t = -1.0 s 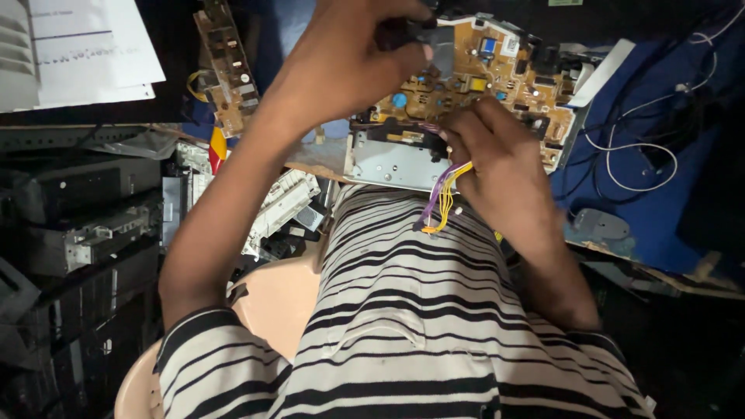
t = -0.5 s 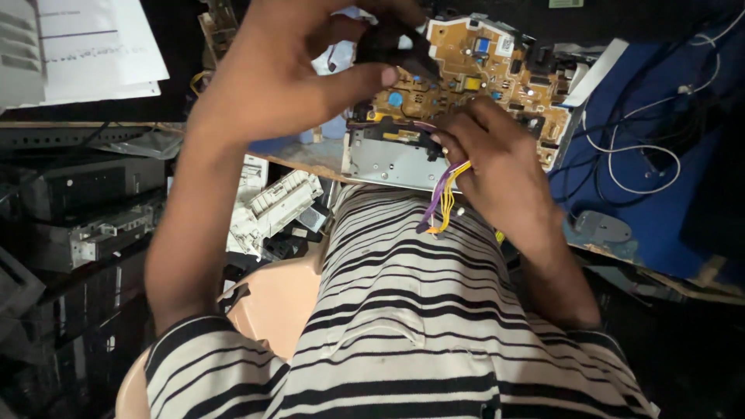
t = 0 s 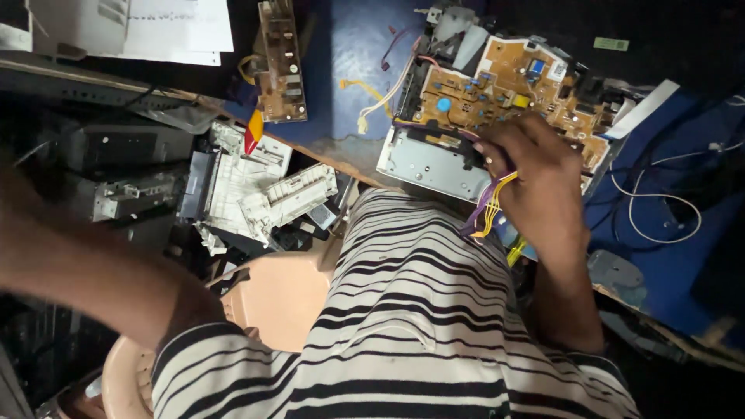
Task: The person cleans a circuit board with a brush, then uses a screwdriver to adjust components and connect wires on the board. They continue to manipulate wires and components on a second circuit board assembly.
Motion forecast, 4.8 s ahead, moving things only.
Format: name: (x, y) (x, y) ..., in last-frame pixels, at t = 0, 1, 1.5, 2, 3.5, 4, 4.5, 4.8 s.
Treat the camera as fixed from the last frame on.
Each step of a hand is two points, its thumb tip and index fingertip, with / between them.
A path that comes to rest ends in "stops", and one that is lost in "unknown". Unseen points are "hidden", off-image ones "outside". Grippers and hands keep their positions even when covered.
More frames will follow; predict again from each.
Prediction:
printer chassis with circuit board: (503, 120) (503, 120) (503, 120) (503, 120) (482, 124) (474, 99) (492, 116) (501, 117)
purple and yellow wire bundle: (494, 193) (508, 192) (501, 193) (483, 172) (471, 86) (422, 212) (297, 133) (369, 160)
right hand: (481, 144)/(481, 131) (482, 143)/(487, 130) (482, 145)/(485, 131) (509, 164)/(483, 131) (473, 77)/(456, 50) (444, 177)/(400, 155) (433, 187)/(465, 101) (459, 170)/(476, 103)

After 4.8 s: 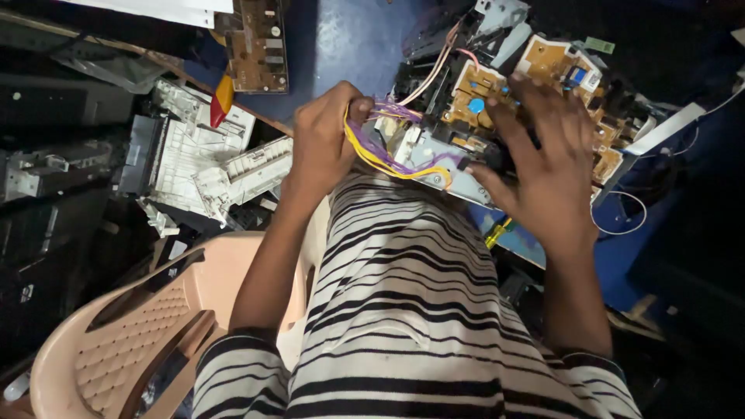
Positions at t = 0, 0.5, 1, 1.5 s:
printer chassis with circuit board: (521, 121) (510, 132) (469, 137) (439, 113)
purple and yellow wire bundle: (370, 151) (344, 92) (343, 118) (314, 92)
left hand: (365, 101)/(359, 109) (380, 90)/(377, 110) (363, 93)/(374, 96) (353, 80)/(359, 85)
right hand: (464, 169)/(493, 102) (471, 196)/(511, 140) (514, 225)/(534, 224) (476, 217)/(495, 223)

